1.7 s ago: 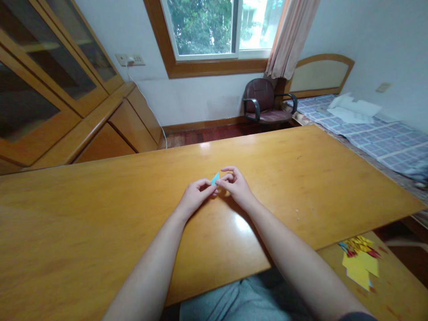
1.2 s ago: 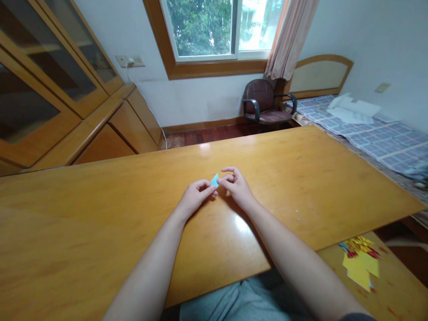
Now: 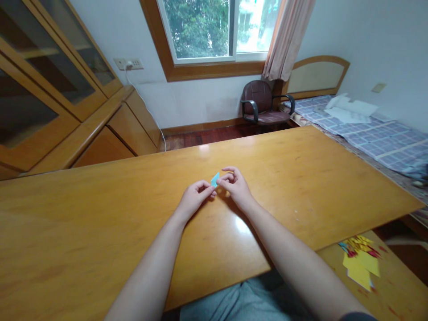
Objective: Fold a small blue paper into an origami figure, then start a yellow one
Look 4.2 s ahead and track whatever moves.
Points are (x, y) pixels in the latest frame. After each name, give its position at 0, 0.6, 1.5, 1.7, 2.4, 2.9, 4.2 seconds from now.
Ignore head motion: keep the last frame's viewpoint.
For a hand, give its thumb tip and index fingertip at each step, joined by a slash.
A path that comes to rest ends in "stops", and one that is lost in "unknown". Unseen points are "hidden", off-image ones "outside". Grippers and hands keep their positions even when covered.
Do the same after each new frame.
left hand: (216, 188)/(213, 192) (216, 188)/(213, 192) (215, 187)/(212, 191) (214, 187)/(212, 192) (212, 185)/(211, 189) (212, 184)/(211, 188) (206, 180)/(206, 183)
right hand: (218, 180)/(224, 171) (220, 179)/(226, 170) (221, 176)/(223, 172) (218, 181)/(222, 172) (219, 180)/(223, 170) (220, 179)/(223, 170) (214, 184)/(218, 182)

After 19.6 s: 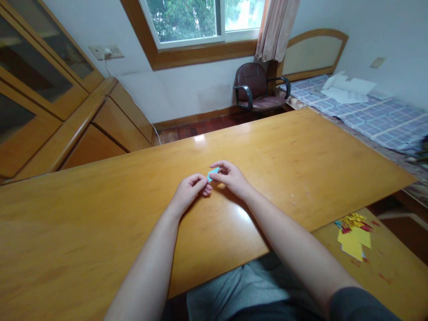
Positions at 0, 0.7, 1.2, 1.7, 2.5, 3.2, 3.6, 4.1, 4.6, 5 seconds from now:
left hand: (209, 180)/(208, 185) (209, 178)/(207, 184) (209, 178)/(208, 184) (210, 179)/(208, 184) (208, 177)/(206, 182) (207, 177)/(206, 176) (202, 174)/(201, 172) (205, 177)/(203, 174) stops

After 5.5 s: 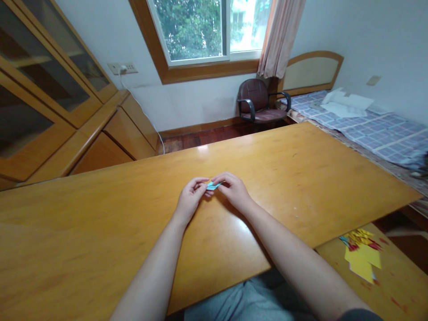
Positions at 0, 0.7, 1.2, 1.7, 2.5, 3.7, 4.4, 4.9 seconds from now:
left hand: (207, 185)/(208, 182) (207, 183)/(206, 180) (209, 185)/(208, 181) (211, 187)/(211, 189) stops
right hand: (219, 186)/(214, 186) (219, 179)/(216, 175) (215, 183)/(214, 178) (216, 184)/(216, 180) (216, 183)/(217, 179) (215, 184)/(216, 175) (215, 184)/(221, 175) (215, 183)/(222, 176)

